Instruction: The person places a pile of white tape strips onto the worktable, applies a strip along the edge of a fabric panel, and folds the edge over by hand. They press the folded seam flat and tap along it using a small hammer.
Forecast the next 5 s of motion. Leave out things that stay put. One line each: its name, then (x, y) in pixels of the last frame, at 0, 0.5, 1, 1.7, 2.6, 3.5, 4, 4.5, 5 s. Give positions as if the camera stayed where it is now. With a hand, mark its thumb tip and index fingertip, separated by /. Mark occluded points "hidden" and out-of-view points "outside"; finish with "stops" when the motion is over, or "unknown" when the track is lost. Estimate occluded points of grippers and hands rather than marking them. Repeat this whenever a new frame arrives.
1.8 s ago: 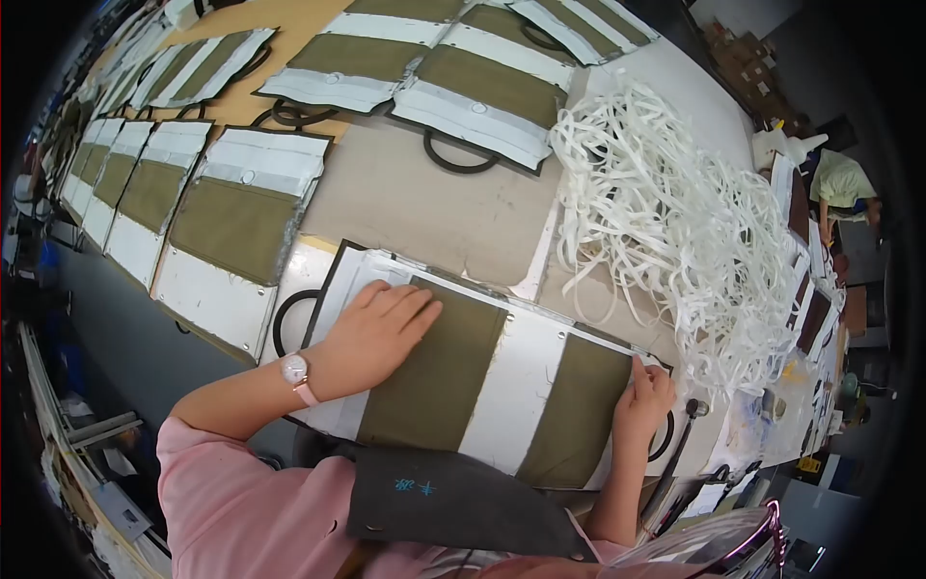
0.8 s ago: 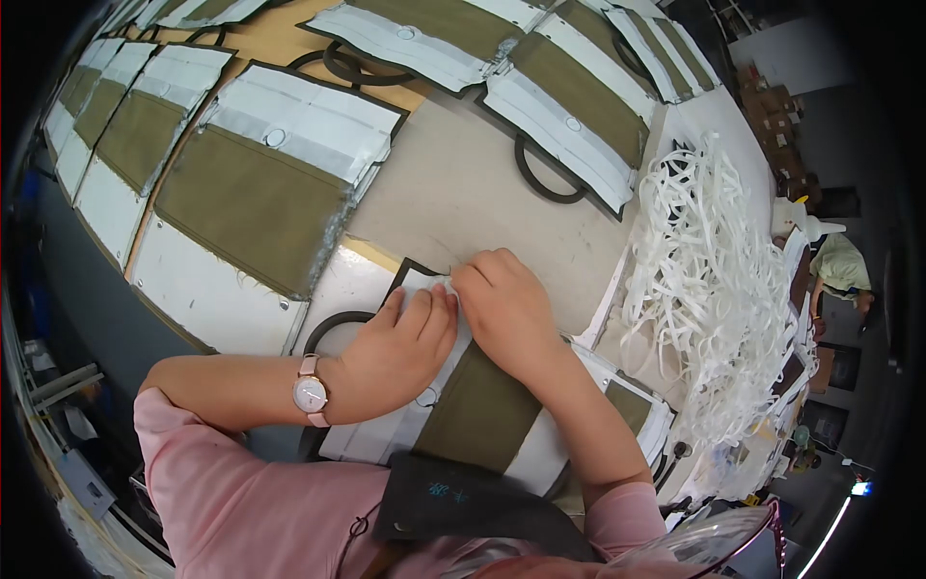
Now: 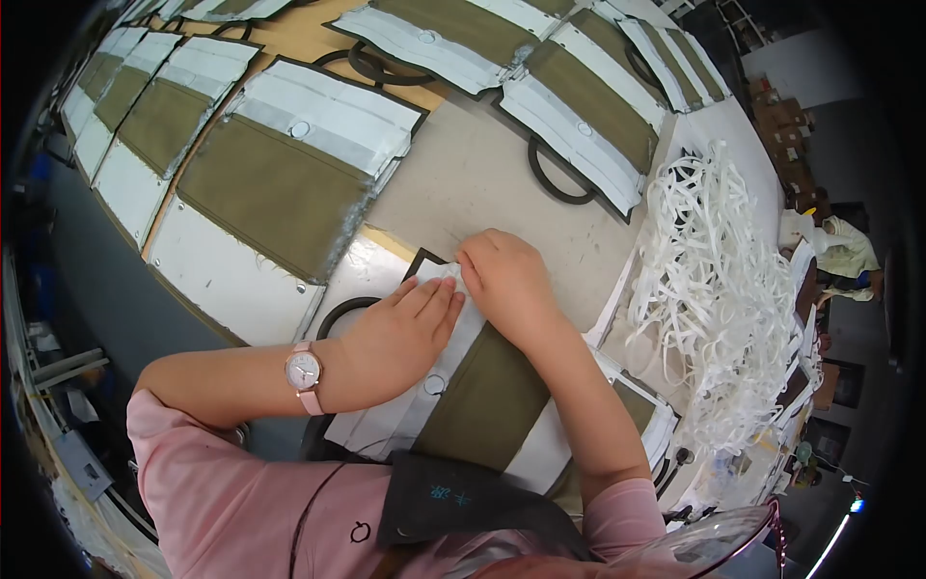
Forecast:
olive and white fabric bag panel with black handles: (548, 430) (549, 430) (555, 427) (560, 426) (564, 420) (564, 418) stops
left hand: (434, 342)/(457, 294) (438, 339)/(457, 294) (435, 337)/(454, 293) (439, 335)/(456, 289) (440, 330)/(461, 287) (440, 319)/(463, 283) (434, 313)/(461, 278) (421, 286)/(437, 276) (426, 279)/(450, 257)
right hand: (462, 266)/(468, 262) (477, 287)/(479, 282) (470, 285)/(476, 280) (481, 290)/(485, 283) (481, 283)/(476, 276) (493, 303)/(488, 281) (478, 283)/(481, 278) (474, 293)/(463, 274) (471, 297)/(458, 274)

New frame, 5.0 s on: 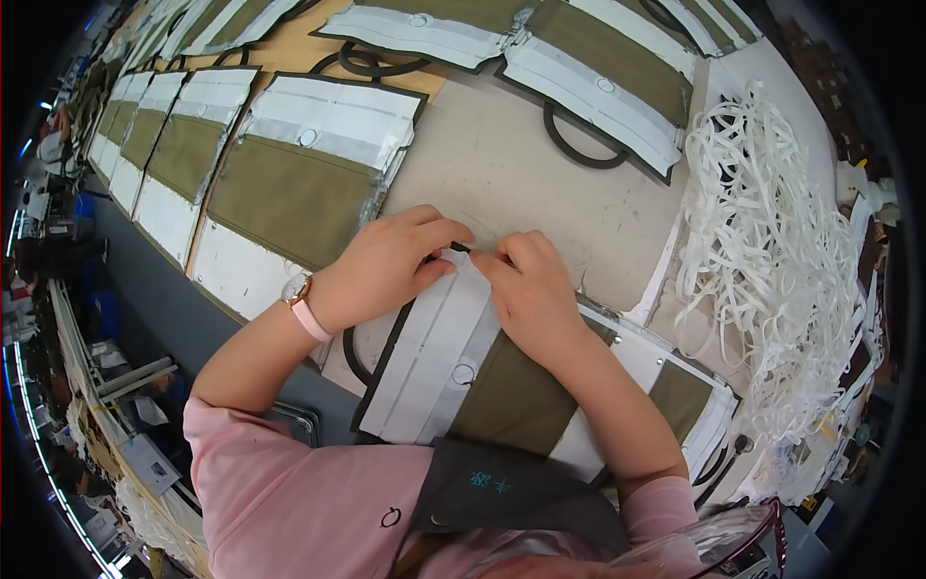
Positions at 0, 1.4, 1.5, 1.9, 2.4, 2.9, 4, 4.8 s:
olive and white fabric bag panel with black handles: (593, 402) (595, 402) (596, 403) (594, 404) (603, 409) (608, 409) stops
left hand: (445, 267)/(465, 241) (452, 310)/(482, 268) (452, 309)/(481, 267) (451, 310)/(481, 266) (451, 307)/(480, 262) (454, 304)/(477, 254) (478, 320)/(499, 271) (490, 325)/(520, 290)
right hand: (495, 281)/(477, 258) (514, 289)/(500, 270) (512, 296)/(496, 279) (511, 278)/(508, 267) (512, 300)/(502, 276) (509, 298)/(498, 266) (526, 292)/(522, 279) (538, 283)/(542, 281)

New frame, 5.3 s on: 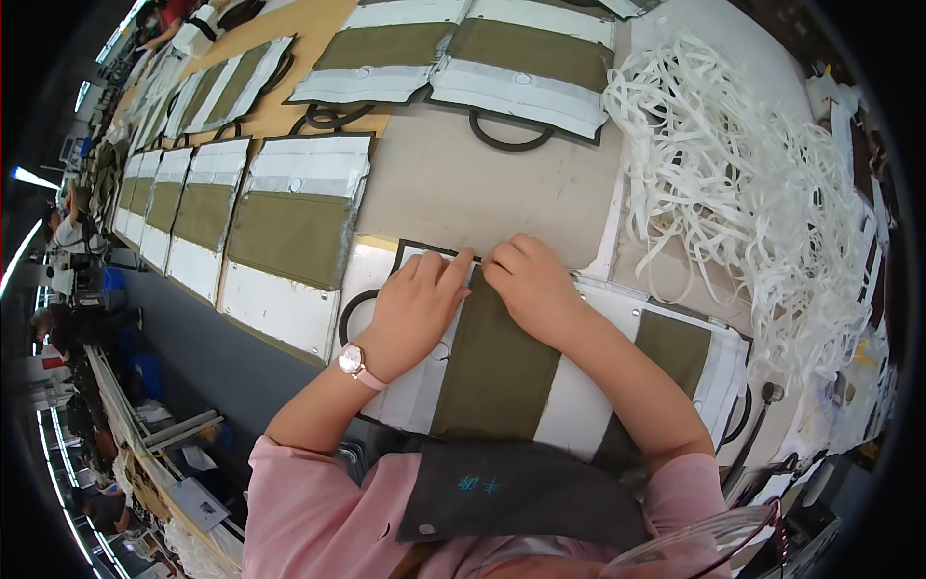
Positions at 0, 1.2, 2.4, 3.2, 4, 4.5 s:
left hand: (459, 296)/(466, 258) (481, 317)/(496, 272) (476, 308)/(488, 268) (473, 295)/(484, 261) (504, 316)/(525, 280) (507, 313)/(532, 281)
right hand: (499, 285)/(494, 276) (527, 279)/(529, 269) (527, 297)/(513, 275) (520, 294)/(498, 273) (560, 280)/(555, 271) (560, 293)/(556, 281)

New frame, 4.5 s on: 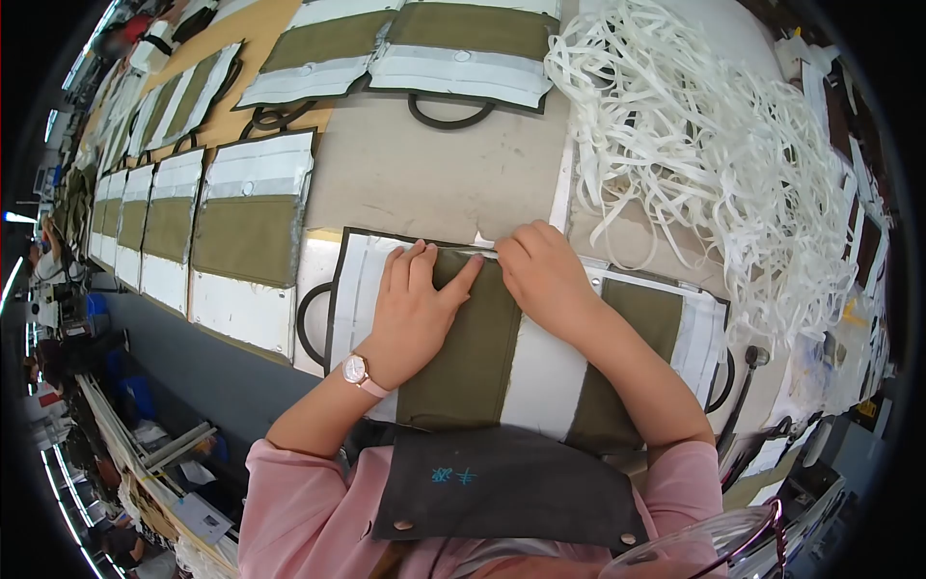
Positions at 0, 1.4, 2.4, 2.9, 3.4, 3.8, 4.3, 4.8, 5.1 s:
left hand: (459, 293)/(479, 258) (451, 296)/(471, 255) (477, 295)/(495, 253) (462, 285)/(473, 248) (470, 291)/(468, 252) (514, 290)/(525, 255) (535, 283)/(544, 264) (548, 292)/(572, 271) (555, 312)/(562, 276)
right hand: (511, 268)/(504, 256) (510, 279)/(496, 255) (530, 279)/(526, 270) (535, 280)/(523, 271) (538, 280)/(522, 263) (559, 268)/(555, 259) (600, 285)/(591, 274) (601, 299)/(594, 290) (619, 288)/(619, 279)

